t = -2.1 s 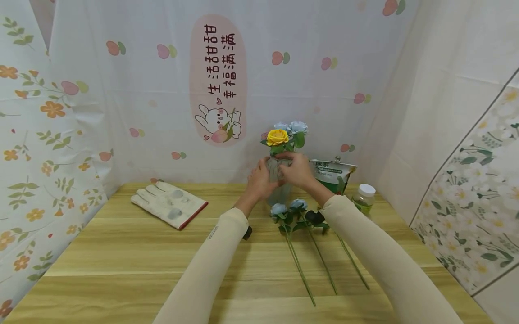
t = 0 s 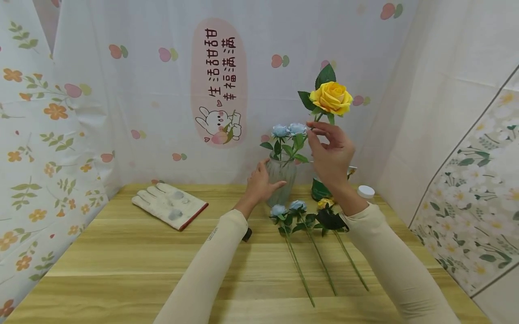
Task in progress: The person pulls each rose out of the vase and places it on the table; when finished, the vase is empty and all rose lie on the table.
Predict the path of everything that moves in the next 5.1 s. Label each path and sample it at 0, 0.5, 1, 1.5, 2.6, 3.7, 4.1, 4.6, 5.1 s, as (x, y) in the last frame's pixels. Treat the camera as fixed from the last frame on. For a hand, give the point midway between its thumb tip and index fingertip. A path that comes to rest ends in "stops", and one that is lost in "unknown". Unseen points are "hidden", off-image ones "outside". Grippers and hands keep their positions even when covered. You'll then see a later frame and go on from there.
yellow rose: (315, 124) (320, 152) (316, 185) (295, 224) (268, 247) (272, 251) stops
right hand: (313, 128) (322, 155) (318, 183) (296, 219) (266, 240) (281, 176) (280, 161) (283, 159) (283, 163)

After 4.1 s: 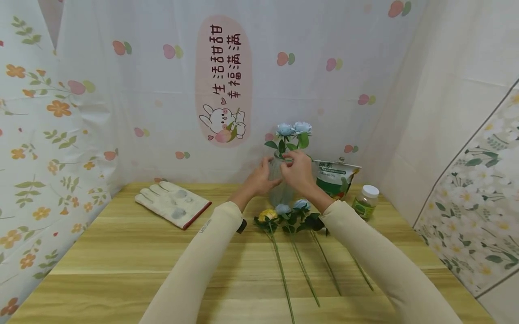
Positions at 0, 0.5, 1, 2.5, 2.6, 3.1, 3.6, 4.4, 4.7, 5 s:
blue rose with light leaves: (298, 145) (299, 144) (298, 144) (304, 129) (302, 128) (295, 126) (298, 135) (276, 221) (267, 239) (256, 246)
right hand: (285, 160) (288, 158) (288, 162) (302, 127) (303, 125) (297, 121) (297, 135) (276, 222) (266, 239) (256, 244)

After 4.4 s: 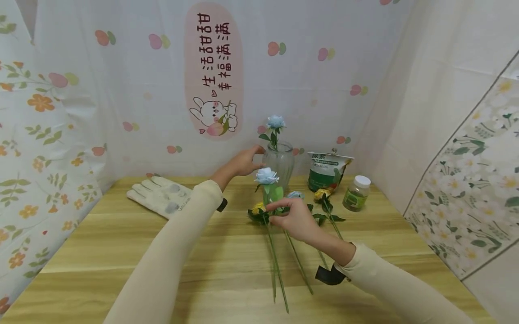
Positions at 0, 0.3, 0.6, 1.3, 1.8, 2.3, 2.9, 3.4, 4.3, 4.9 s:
blue rose with light leaves: (269, 214) (260, 231) (250, 239) (244, 247) stops
right hand: (269, 215) (259, 232) (249, 237) (242, 242) (246, 239) (268, 173) (280, 146) (278, 145) (282, 144) (282, 142)

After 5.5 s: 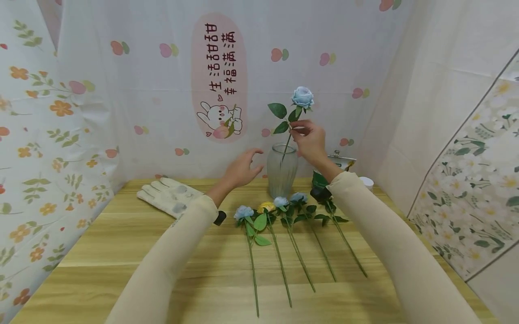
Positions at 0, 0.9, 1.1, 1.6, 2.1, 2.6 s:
blue rose with dark leaves: (292, 129) (283, 128) (275, 140) (250, 177) (236, 202) (230, 223)
left hand: (266, 159) (250, 174) (246, 181) (228, 185) (212, 189) (207, 200)
right hand: (293, 127) (284, 130) (275, 143) (249, 178) (236, 203) (229, 220)

